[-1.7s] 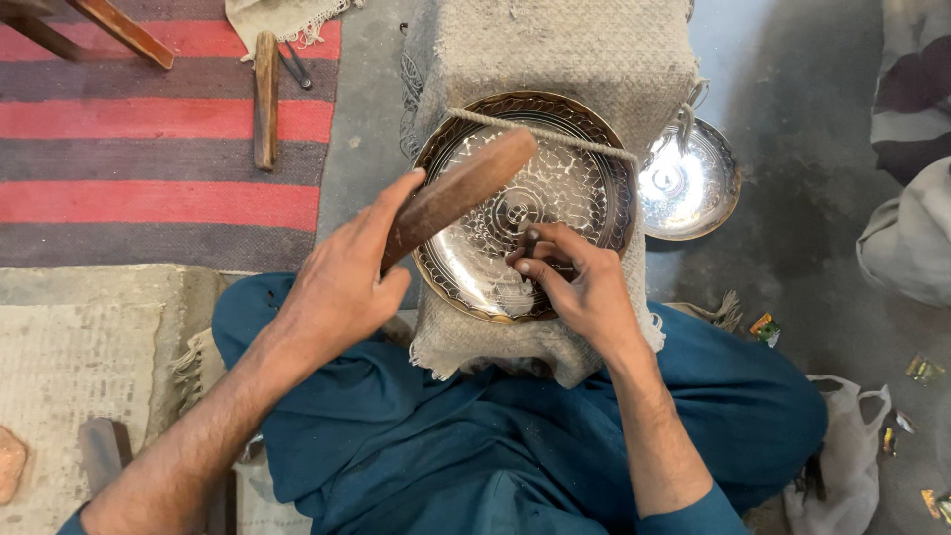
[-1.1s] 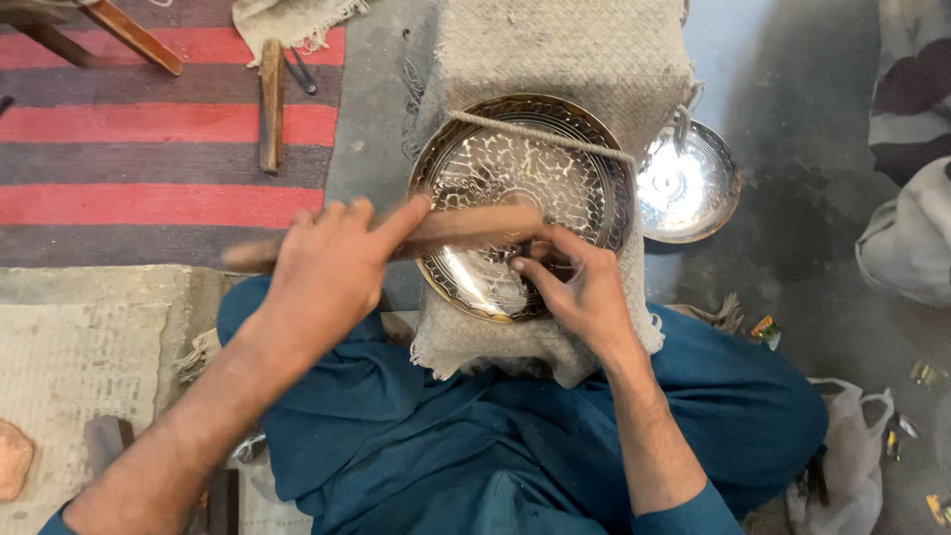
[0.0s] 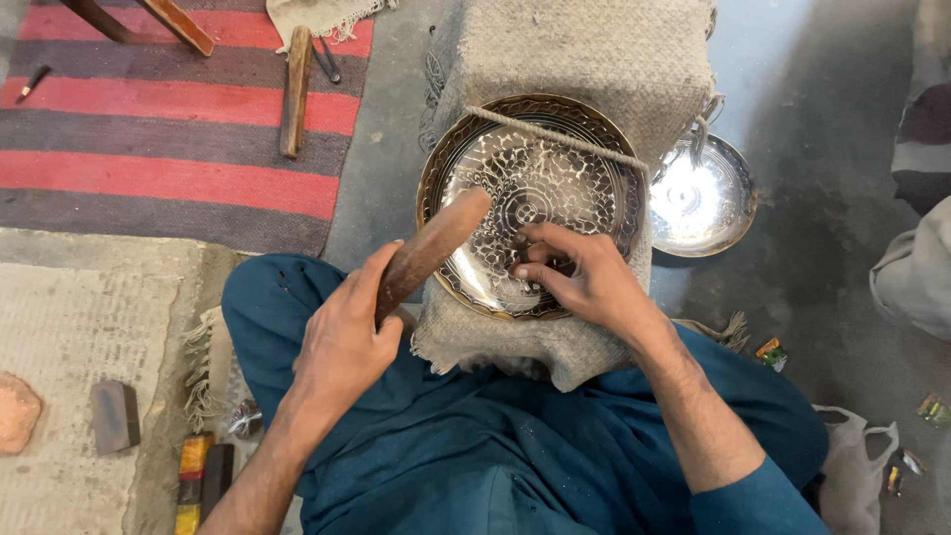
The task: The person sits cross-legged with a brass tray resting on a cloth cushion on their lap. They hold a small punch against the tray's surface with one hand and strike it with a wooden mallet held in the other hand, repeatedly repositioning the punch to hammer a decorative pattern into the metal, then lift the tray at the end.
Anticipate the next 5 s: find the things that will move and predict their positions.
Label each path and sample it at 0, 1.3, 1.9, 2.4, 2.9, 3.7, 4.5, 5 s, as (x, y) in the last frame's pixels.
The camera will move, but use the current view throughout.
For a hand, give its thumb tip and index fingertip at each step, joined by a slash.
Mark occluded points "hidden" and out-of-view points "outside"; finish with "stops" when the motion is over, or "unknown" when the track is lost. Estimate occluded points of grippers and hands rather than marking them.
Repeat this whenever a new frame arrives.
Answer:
wooden mallet stick: (401, 275) (408, 268) (405, 254) (405, 276) (414, 260) (420, 297) (416, 269) (412, 270)
left hand: (391, 314)/(392, 239) (395, 307)/(416, 232) (398, 299)/(410, 219) (395, 301)/(413, 221) (411, 301)/(407, 213) (426, 331)/(417, 255) (407, 310)/(401, 224) (403, 310)/(412, 227)

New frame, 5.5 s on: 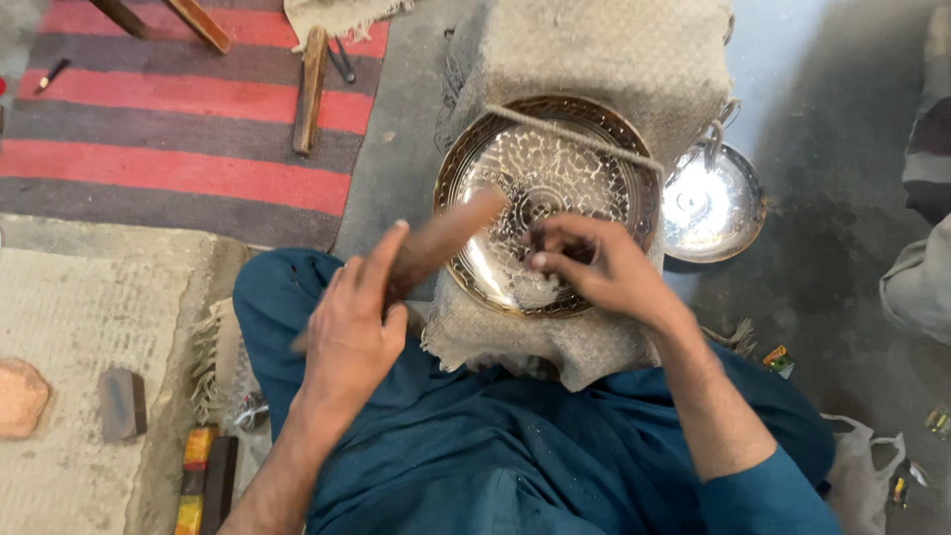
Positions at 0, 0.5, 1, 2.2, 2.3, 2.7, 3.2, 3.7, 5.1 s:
wooden mallet stick: (404, 269) (429, 317) (425, 306) (420, 301) (415, 302) (414, 298) (426, 294) (416, 303) (425, 436)
small metal punch: (535, 242) (524, 256) (522, 255) (524, 259) (524, 258) (526, 258) (524, 248) (525, 257) (546, 339)
left hand: (396, 305)/(400, 229) (433, 358)/(418, 290) (425, 347)/(403, 268) (410, 331)/(406, 258) (407, 332)/(412, 261) (405, 324)/(412, 254) (425, 331)/(414, 250) (410, 329)/(413, 255) (441, 430)/(450, 385)
right hand: (535, 267)/(525, 242) (534, 277)/(517, 242) (531, 279)/(512, 243) (534, 278)/(517, 249) (534, 279)/(517, 249) (535, 277)/(519, 249) (535, 268)/(521, 237) (533, 274)/(516, 242) (557, 353)/(545, 305)

